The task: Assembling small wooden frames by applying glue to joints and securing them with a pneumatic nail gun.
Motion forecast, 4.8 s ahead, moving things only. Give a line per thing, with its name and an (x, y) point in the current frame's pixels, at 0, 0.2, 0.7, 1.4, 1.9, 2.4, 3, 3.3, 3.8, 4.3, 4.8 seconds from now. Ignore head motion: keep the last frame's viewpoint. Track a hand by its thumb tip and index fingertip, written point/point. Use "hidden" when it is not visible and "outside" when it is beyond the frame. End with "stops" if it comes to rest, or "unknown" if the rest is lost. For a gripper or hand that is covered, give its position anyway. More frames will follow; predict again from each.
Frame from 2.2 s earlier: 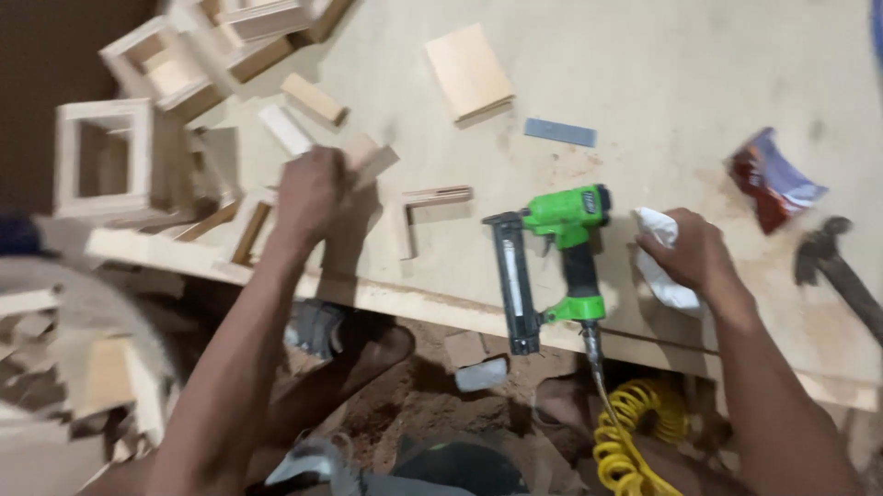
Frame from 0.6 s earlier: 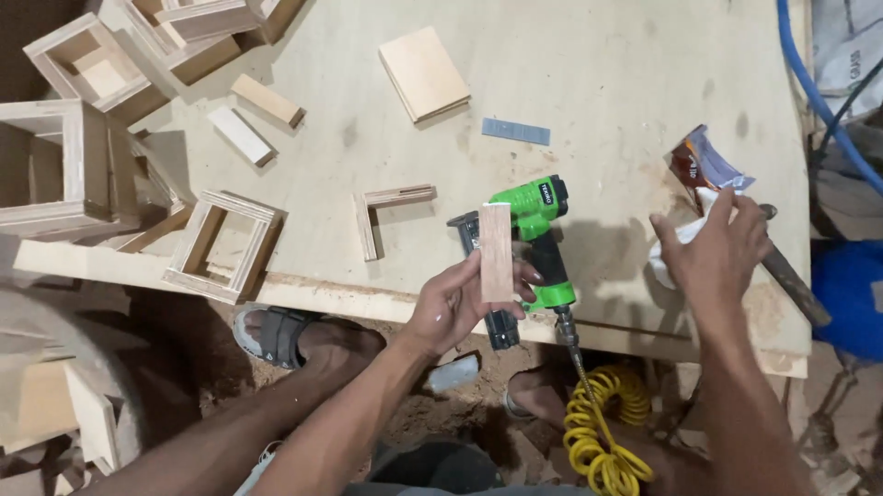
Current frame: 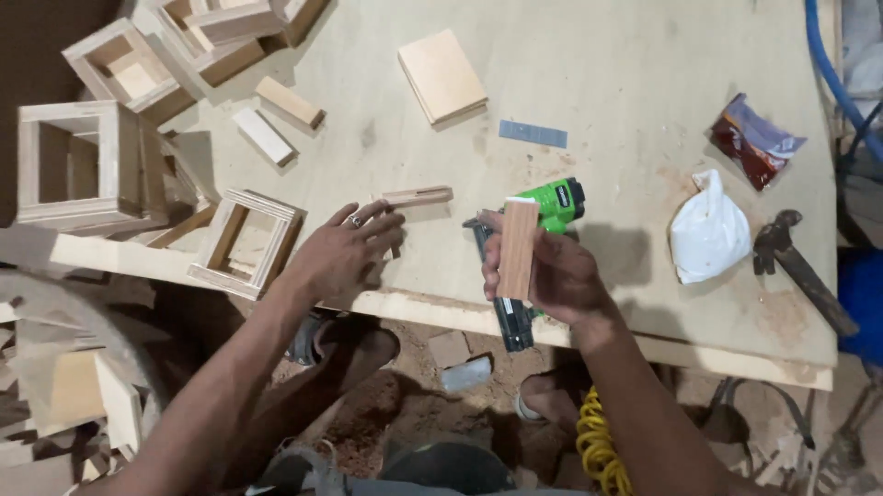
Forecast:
green pneumatic nail gun: (549, 214) (549, 214) (549, 214) (549, 214) (549, 214) (549, 214) (529, 236) (492, 242) (424, 247) (419, 238) (544, 220)
plywood frame assembly: (403, 204) (389, 228) (396, 246) (412, 255) (410, 256) (412, 256) (422, 254) (426, 253) (428, 254) (430, 253) (417, 240)
pinkish plywood strip: (517, 249) (491, 247) (426, 250) (432, 256) (428, 259) hidden hidden hidden hidden hidden hidden
left hand: (369, 268)/(403, 235) (386, 236)/(386, 214) (406, 263)/(403, 228) (423, 272)/(415, 245) (422, 273)/(418, 242) (420, 273)/(416, 244) (426, 272)/(407, 256) (433, 273)/(404, 260) (436, 270)/(406, 258) (438, 272)/(409, 257) (428, 256)/(428, 237)
right hand: (532, 235)/(485, 231) (508, 240)/(464, 223) (427, 267)/(419, 232) (427, 269)/(413, 242) (428, 267)/(414, 240) (453, 283)/(467, 222) (542, 277)/(558, 271) (543, 285)/(532, 249) (508, 279)/(487, 246) (508, 265)/(517, 267) (575, 230)/(589, 243)

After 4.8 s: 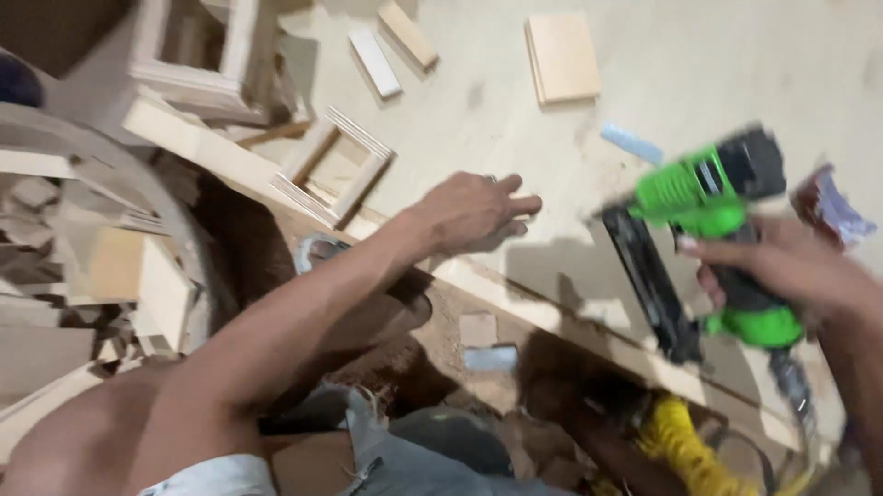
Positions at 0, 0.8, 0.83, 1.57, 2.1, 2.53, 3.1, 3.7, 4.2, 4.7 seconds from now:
green pneumatic nail gun: (701, 227) (687, 259) stops
white plastic glue bag: (821, 262) (821, 262) (861, 270) (873, 287) (830, 312) (844, 293) (813, 295) (744, 318) (788, 288) (774, 266)
plywood frame assembly: (513, 214) (506, 167) (506, 167) (506, 167) (538, 179) (611, 270) (613, 265) (612, 242) (606, 285) (618, 267)
pinkish plywood strip: hidden (557, 189) (557, 189) (557, 189) (543, 204) (616, 321) (619, 315) (620, 291) (554, 260) (577, 224)
pale plywood strip: (374, 62) hidden hidden (584, 223) (525, 173) (572, 279) (567, 274) (564, 258) (576, 243) (568, 229)
left hand: (532, 232)/(530, 213) (429, 73)/(372, 45) (422, 61)/(356, 33) (589, 244)/(595, 205) (524, 223)/(525, 162) (578, 313)/(592, 255) (582, 306)/(586, 252) (597, 297)/(596, 218) (547, 312)/(598, 269) (498, 192)/(575, 235)
right hand: (686, 247)/(693, 263) (759, 277)/(776, 297) (767, 271)/(805, 280) (827, 265)/(802, 279) (715, 265)/(700, 269) (709, 275)/(724, 260) (715, 280)/(735, 272) (692, 337)/(690, 309) (772, 251)/(812, 251) (687, 262)/(662, 236)

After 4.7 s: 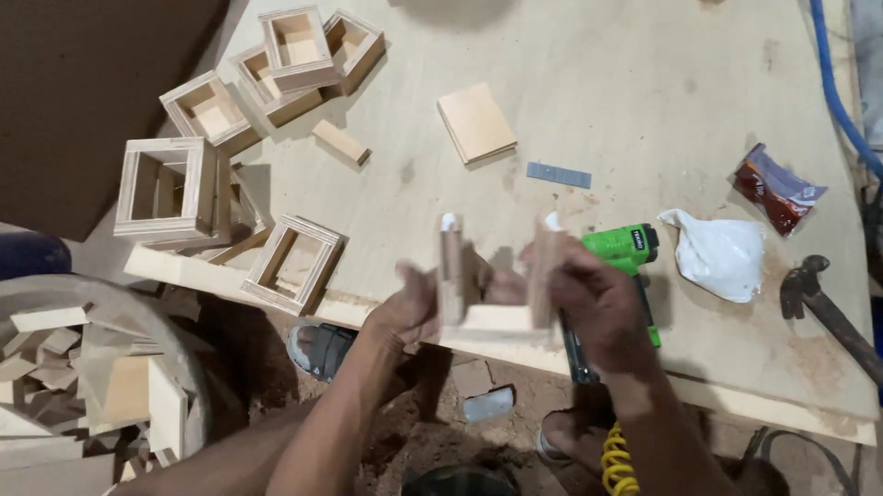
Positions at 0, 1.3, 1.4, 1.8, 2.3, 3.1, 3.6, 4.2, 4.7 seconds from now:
plywood frame assembly: (497, 300) (476, 283) (475, 284) (467, 279) (478, 284) (491, 285) stops
pale plywood strip: (473, 273) (435, 237) (436, 238) (429, 230) (476, 271) (487, 279) stops
left hand: (391, 261)/(483, 277) (434, 254)/(417, 218) (437, 258)/(417, 220) (432, 246)/(415, 207) (472, 292)/(466, 251) (506, 315)/(508, 267) (489, 299)/(499, 267) (490, 296)/(506, 264) (491, 295)/(511, 260)
right hand: (556, 281)/(533, 263) (497, 287)/(495, 258) (488, 289)/(487, 263) (483, 296)/(484, 271) (485, 292)/(483, 268) (485, 299)/(482, 282) (483, 299)/(481, 266) stops

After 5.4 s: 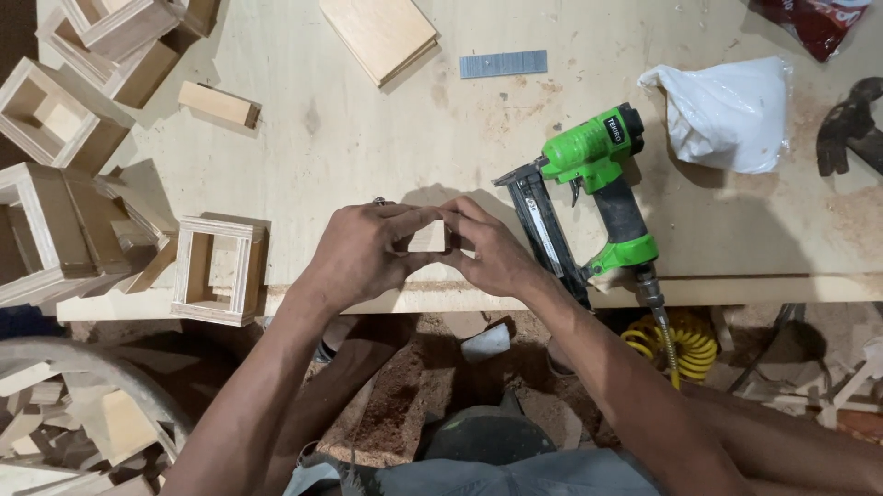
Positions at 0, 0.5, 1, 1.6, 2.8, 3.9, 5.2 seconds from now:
green pneumatic nail gun: (586, 190) (588, 191) (589, 156) (516, 231) (543, 172) (577, 194) (577, 194)
plywood frame assembly: (430, 240) (442, 240) (449, 223) (449, 241) (451, 231) (345, 189) (385, 198)
pale plywood strip: (426, 237) (441, 238) (443, 237) (446, 235) (451, 226) (347, 173) (380, 192)
left hand: (430, 259)/(444, 213) (447, 260)/(453, 219) (460, 249)/(460, 210) (462, 249)/(432, 246) (451, 241)/(434, 239) (342, 207)/(287, 135) (401, 218)/(383, 184)
right hand: (434, 255)/(420, 212) (592, 206)/(601, 181) (604, 182)/(619, 192) (538, 293)/(522, 263) (564, 245)/(527, 170) (388, 214)/(391, 207) (417, 206)/(408, 208)

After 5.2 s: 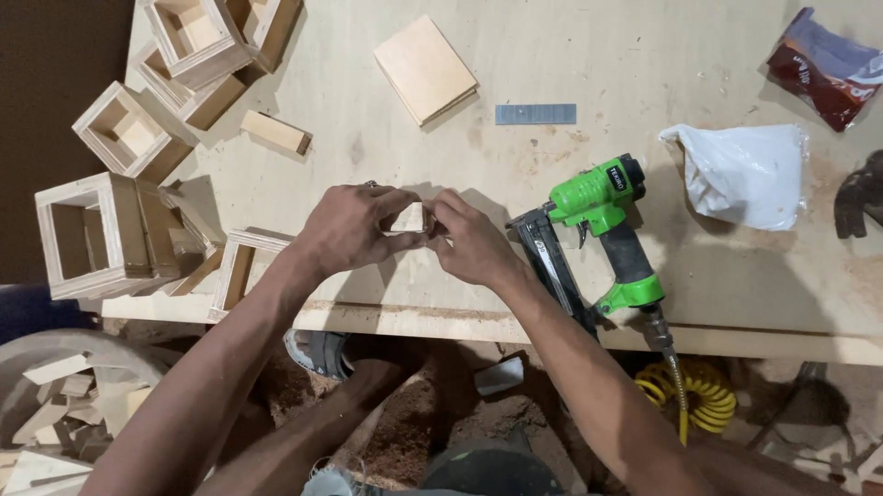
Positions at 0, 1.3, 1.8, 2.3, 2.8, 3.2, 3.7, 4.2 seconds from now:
green pneumatic nail gun: (590, 231) (575, 226) (447, 197) (457, 185) (447, 181) (562, 199) (608, 242) (607, 249)
plywood frame assembly: (411, 223) (422, 223) (418, 228) (419, 226) (420, 226) (400, 204) (301, 241) (254, 275)
left hand: (424, 243)/(410, 211) (432, 242)/(402, 227) (437, 241)/(399, 222) (440, 239)/(399, 226) (441, 237)/(398, 226) (425, 221)/(419, 197) (265, 254)/(249, 244) (255, 244)/(231, 244)
right hand: (439, 233)/(431, 234) (559, 265)/(582, 272) (465, 256)/(461, 227) (473, 233)/(526, 237) (486, 221)/(536, 239) (575, 213)/(603, 235) (609, 232)/(614, 233) (609, 242)/(632, 247)

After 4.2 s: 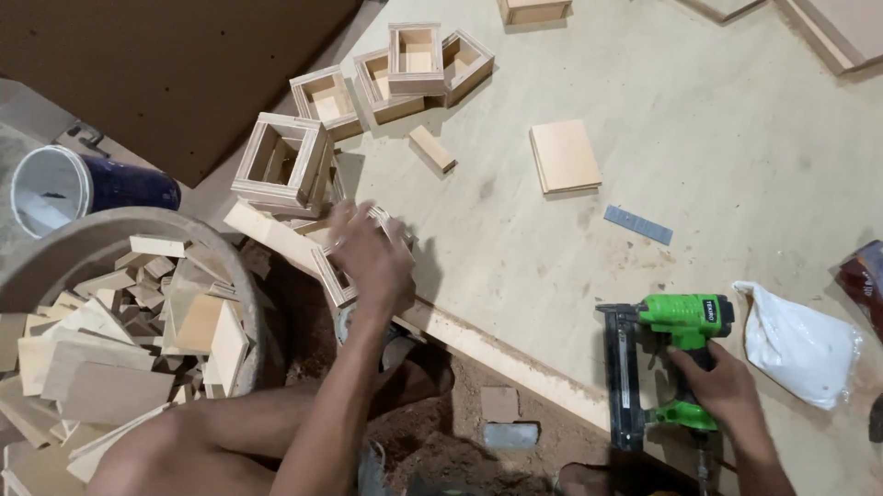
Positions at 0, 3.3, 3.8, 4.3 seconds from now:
green pneumatic nail gun: (671, 351) hidden (602, 324) (602, 324)
plywood frame assembly: (379, 241) (355, 252) stops
tan plywood strip: (432, 149) (191, 252) (225, 265) (237, 290)
left hand: (401, 218)/(378, 209) (223, 264)/(201, 262) (239, 304)/(203, 240) (239, 318)/(223, 258)

